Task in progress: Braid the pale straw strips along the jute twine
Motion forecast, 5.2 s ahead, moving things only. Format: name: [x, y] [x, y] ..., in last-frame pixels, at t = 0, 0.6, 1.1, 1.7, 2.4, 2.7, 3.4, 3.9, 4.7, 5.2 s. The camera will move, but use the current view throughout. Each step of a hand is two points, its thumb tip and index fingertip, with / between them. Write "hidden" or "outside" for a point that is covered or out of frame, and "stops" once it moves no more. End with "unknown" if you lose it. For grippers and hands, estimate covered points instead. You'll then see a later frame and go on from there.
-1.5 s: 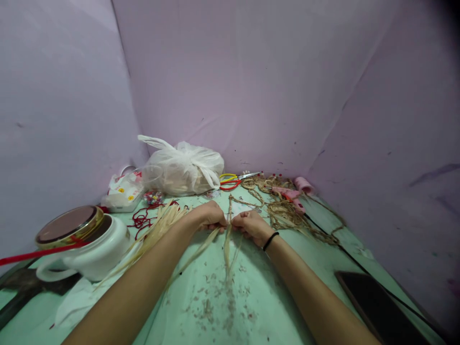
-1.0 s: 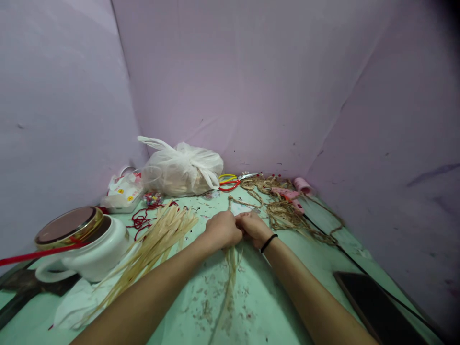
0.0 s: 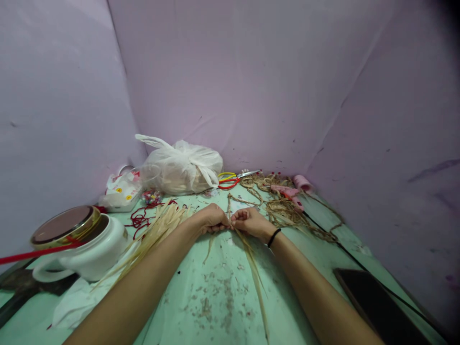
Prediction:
right hand: [233, 226]/[233, 224] [237, 226]/[240, 226] [232, 223]/[241, 226] [232, 225]/[239, 227] [229, 225]/[238, 228] [230, 225]/[238, 228] [239, 228]/[237, 232] [228, 233]/[226, 233] [230, 225]/[230, 225] [230, 225]/[231, 224]

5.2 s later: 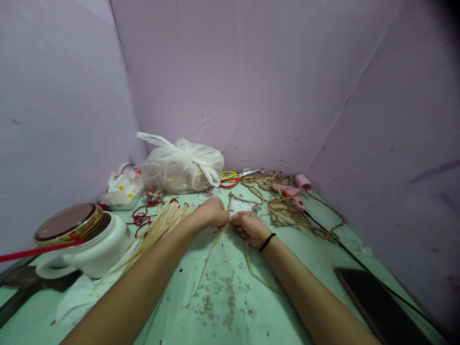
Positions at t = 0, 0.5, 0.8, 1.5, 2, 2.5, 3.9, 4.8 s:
braid of pale straw strips: [228, 224] [239, 240] [231, 226] [229, 227] [231, 227] [232, 227] [240, 243] [234, 231]
left hand: [226, 225]/[224, 227] [235, 231]/[235, 232] [225, 220]/[228, 221] [226, 227]/[226, 230] [229, 228]/[227, 227] [230, 226]/[225, 227] unknown
right hand: [232, 224]/[233, 223] [234, 227]/[235, 226] [231, 226]/[231, 226] [232, 227]/[230, 227] [238, 229]/[237, 232] [241, 219]/[242, 218] [236, 229]/[236, 228] [241, 232]/[242, 237]

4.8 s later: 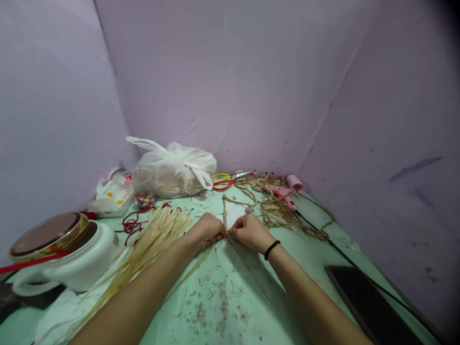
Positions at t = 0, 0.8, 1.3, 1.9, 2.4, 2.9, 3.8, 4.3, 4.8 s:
braid of pale straw strips: [227, 235] [225, 233] [224, 235] [226, 222] [226, 232] [223, 234] hidden hidden [224, 233]
single pale straw strip: hidden hidden hidden hidden hidden hidden hidden [183, 225] [230, 224]
right hand: [234, 235]/[235, 240] [232, 227]/[231, 225] [228, 236]/[230, 238] [229, 237]/[230, 235] [226, 233]/[228, 234] [222, 232]/[227, 236] [230, 209]/[229, 212] [188, 227]/[189, 225] [225, 199]/[224, 193]

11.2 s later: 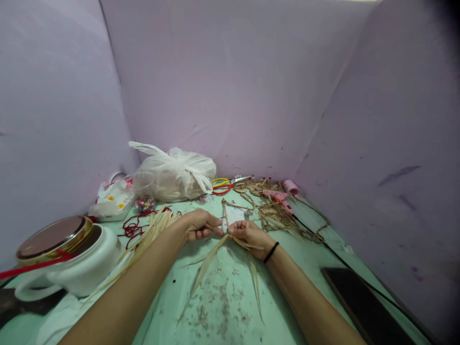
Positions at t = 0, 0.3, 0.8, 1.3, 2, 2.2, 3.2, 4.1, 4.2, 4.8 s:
left hand: [226, 226]/[222, 228] [229, 238]/[227, 238] [226, 238]/[227, 238] [226, 239]/[229, 238] [227, 238]/[228, 240] [229, 238]/[228, 239] [226, 245]/[226, 246] [231, 246]/[227, 239] [230, 242]/[230, 236] [228, 241]/[226, 240]
right hand: [226, 233]/[231, 234] [225, 233]/[230, 234] [226, 239]/[231, 233] [234, 240]/[233, 241] [233, 248]/[227, 252] [237, 243]/[235, 246] [233, 242]/[233, 243] [234, 240]/[235, 240] [234, 239]/[235, 239] [236, 241]/[238, 246]

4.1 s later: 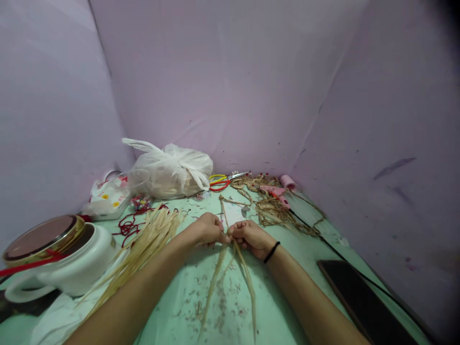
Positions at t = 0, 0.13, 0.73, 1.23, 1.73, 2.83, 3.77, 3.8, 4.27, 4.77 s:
left hand: [228, 242]/[224, 235] [227, 238]/[227, 232] [225, 237]/[223, 236] [223, 235]/[219, 238] [223, 236]/[223, 237] [218, 229]/[218, 234] [222, 240]/[220, 240] [222, 240]/[220, 240] [222, 239]/[217, 240] [225, 240]/[221, 242]
right hand: [231, 236]/[231, 236] [231, 235]/[232, 235] [233, 237]/[235, 241] [228, 243]/[230, 249] [225, 237]/[225, 238] [225, 238]/[227, 241] [228, 240]/[229, 244] [228, 241]/[230, 245] [223, 251]/[226, 256] [224, 238]/[225, 245]

